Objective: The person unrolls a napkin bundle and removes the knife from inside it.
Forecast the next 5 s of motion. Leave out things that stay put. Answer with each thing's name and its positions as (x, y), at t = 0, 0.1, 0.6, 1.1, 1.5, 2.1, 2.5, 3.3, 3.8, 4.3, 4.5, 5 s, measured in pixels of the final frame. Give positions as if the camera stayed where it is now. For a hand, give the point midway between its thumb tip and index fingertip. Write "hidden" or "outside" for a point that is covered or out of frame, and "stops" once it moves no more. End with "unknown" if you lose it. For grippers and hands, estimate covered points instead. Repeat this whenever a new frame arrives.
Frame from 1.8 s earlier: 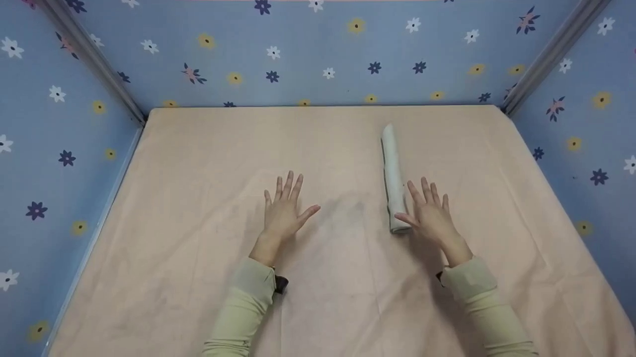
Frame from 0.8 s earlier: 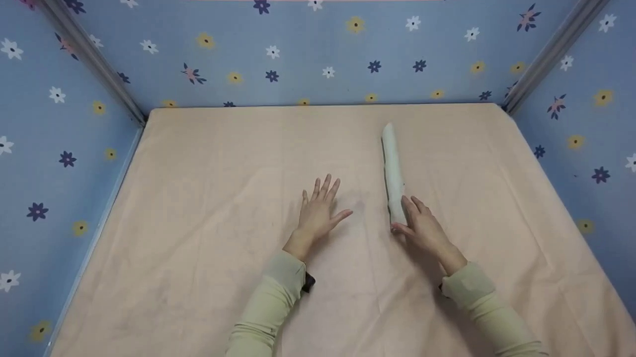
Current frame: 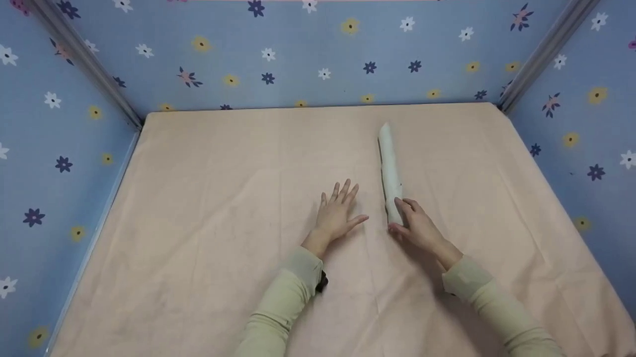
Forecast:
right hand: (385, 206) (385, 206) (388, 206) (391, 206) (396, 205) (402, 204) (406, 203) (409, 205) (411, 204) (415, 202) stops

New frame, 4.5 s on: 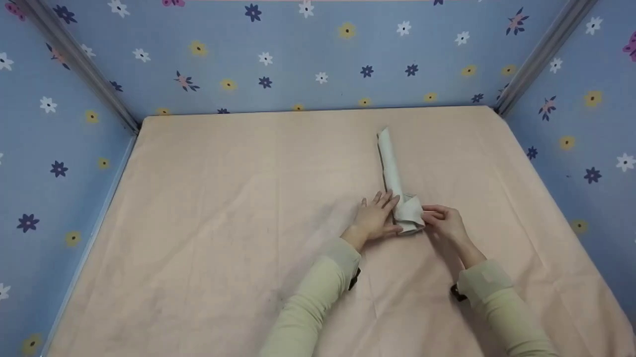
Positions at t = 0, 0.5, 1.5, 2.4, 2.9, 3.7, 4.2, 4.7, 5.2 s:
right hand: (414, 206) (417, 207) (402, 206) (396, 210) (404, 205) (426, 204) (436, 202) (432, 199) (418, 205)

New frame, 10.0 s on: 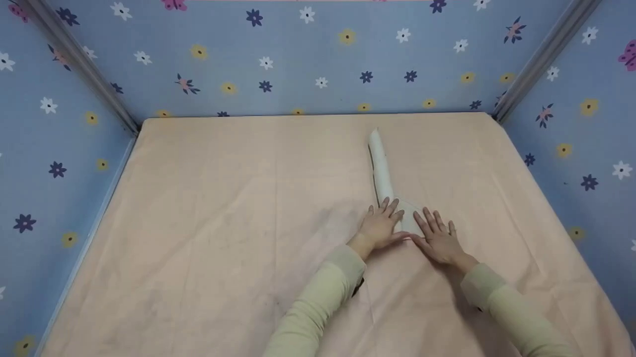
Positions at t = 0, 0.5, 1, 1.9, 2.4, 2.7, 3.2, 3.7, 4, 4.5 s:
pale green cloth napkin: (386, 189) hidden hidden (380, 191) (378, 192) (377, 192) stops

